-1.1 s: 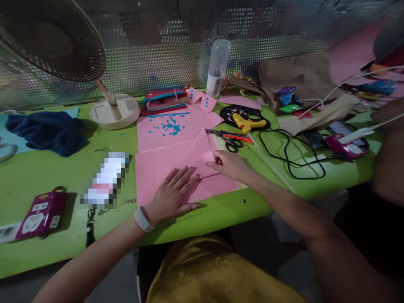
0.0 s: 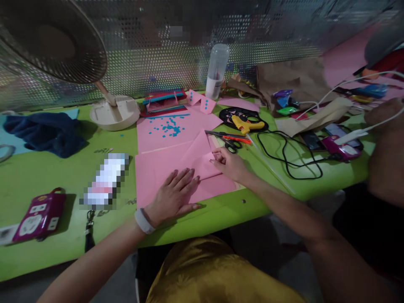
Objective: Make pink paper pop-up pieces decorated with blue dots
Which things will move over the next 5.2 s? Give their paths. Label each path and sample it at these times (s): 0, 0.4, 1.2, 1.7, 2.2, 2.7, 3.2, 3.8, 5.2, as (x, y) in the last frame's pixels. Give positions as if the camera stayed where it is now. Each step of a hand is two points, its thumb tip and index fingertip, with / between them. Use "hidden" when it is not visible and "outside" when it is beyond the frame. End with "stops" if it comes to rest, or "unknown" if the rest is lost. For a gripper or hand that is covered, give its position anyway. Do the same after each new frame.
large pink paper piece: (196, 157) (196, 157) (196, 157) (197, 156) (191, 165) (196, 158) (196, 157) (196, 156) (188, 158)
orange and black utility knife: (232, 138) (232, 138) (232, 138) (232, 138) (232, 138) (232, 138) (232, 138) (232, 138) (221, 136)
left hand: (199, 208)/(200, 178) (199, 208)/(201, 177) (198, 208)/(199, 179) (197, 208)/(200, 178) (167, 221)/(165, 184) (186, 222)/(180, 181) (184, 221)/(181, 183) (199, 180)/(187, 192) (190, 195)/(191, 169)
right hand: (212, 161)/(212, 155) (213, 162)/(211, 153) (194, 199)/(193, 170) (196, 212)/(199, 176) (215, 205)/(214, 174) (180, 188)/(187, 190) (210, 181)/(220, 180) (201, 179)/(212, 178) (219, 143)/(218, 140)

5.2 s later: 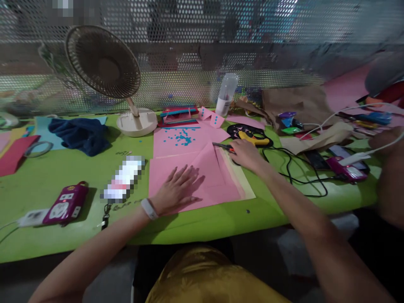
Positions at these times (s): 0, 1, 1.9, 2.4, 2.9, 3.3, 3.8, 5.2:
orange and black utility knife: (229, 148) (230, 157) (231, 162) (232, 166) (231, 180) (232, 183) (229, 186) (220, 185)
left hand: (197, 199)/(200, 175) (196, 205)/(203, 180) (196, 212)/(202, 185) (196, 211)/(202, 185) unknown
right hand: (227, 155)/(226, 152) (237, 161)/(231, 154) (243, 170)/(235, 161) (245, 171)/(235, 163) (235, 185)/(230, 175) (239, 188)/(233, 178) (236, 191)/(231, 180) (226, 192)/(222, 181)

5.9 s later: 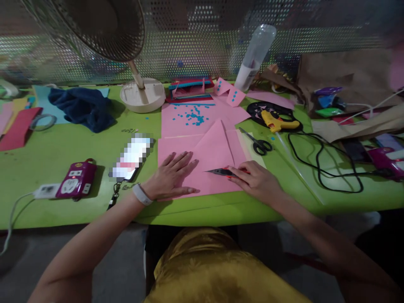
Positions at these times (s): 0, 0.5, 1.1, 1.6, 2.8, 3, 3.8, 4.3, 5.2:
large pink paper piece: hidden hidden (211, 152) (212, 151) (210, 152) (210, 152) (206, 145) (205, 141) (203, 142)
orange and black utility knife: (225, 173) (219, 174) (214, 176) (212, 176) (199, 177) (198, 178) (273, 156) stops
right hand: (233, 180)/(230, 169) (227, 181)/(224, 172) (222, 183)/(219, 173) (216, 182)/(217, 175) (206, 184)/(206, 179) (205, 184)/(205, 179) (268, 158)/(270, 153) (216, 153)/(218, 142) unknown

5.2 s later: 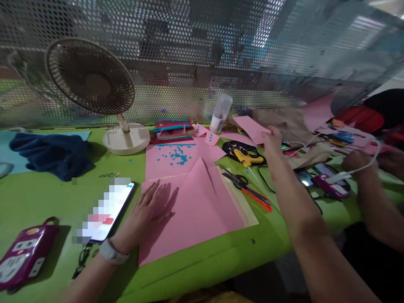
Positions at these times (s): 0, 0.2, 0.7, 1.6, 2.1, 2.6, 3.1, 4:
large pink paper piece: (189, 189) (189, 189) (189, 189) (188, 186) (185, 201) (188, 201) (189, 199) (180, 202)
left hand: (171, 212)/(168, 184) (172, 213)/(168, 185) (172, 215)/(168, 187) (162, 207)/(169, 191) (159, 219)/(173, 211) (183, 223)/(189, 214) (184, 215)/(185, 210) (154, 219)/(151, 216)

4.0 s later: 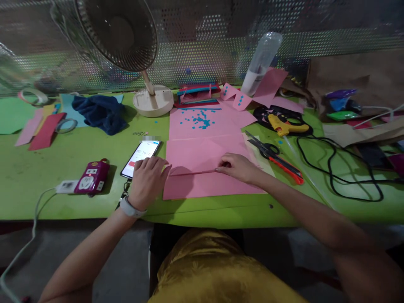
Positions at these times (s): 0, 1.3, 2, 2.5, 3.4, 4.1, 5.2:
large pink paper piece: (198, 159) (207, 155) (209, 154) (210, 154) (214, 155) (209, 157) (208, 156)
left hand: (175, 169)/(173, 167) (218, 200)/(216, 167) (204, 169)/(205, 167) (203, 168)/(204, 168) (206, 168)/(201, 168) (189, 167)/(182, 170) (224, 200)/(220, 165)
right hand: (217, 169)/(219, 171) (217, 168)/(219, 169) (216, 170)/(218, 169) (217, 170)/(221, 169) (236, 170)/(238, 167) (235, 167)/(238, 168) (236, 166)/(237, 168)

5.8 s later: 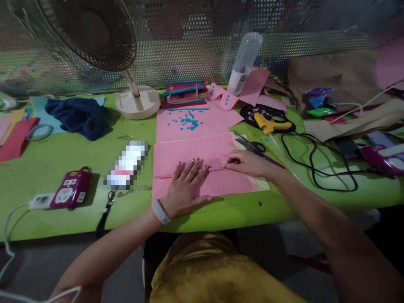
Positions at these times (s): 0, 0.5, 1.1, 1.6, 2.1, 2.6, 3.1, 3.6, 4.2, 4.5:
large pink paper piece: (197, 156) (197, 156) (198, 157) (199, 158) (196, 158) (194, 161) (192, 163) (195, 157) stops
left hand: (212, 200)/(209, 167) (212, 200)/(209, 167) (212, 199)/(209, 168) (212, 200)/(209, 168) (213, 204)/(208, 169) (194, 209)/(190, 170) (173, 205)/(161, 168) (204, 207)/(196, 166) (178, 190)/(170, 163) (182, 176)/(184, 170)
right hand: (226, 166)/(227, 167) (226, 166)/(228, 168) (205, 196)/(205, 166) (214, 192)/(213, 164) (214, 191)/(212, 163) (210, 196)/(205, 168) (223, 191)/(223, 161) (198, 197)/(196, 171) (234, 176)/(233, 168) (215, 170)/(210, 168)

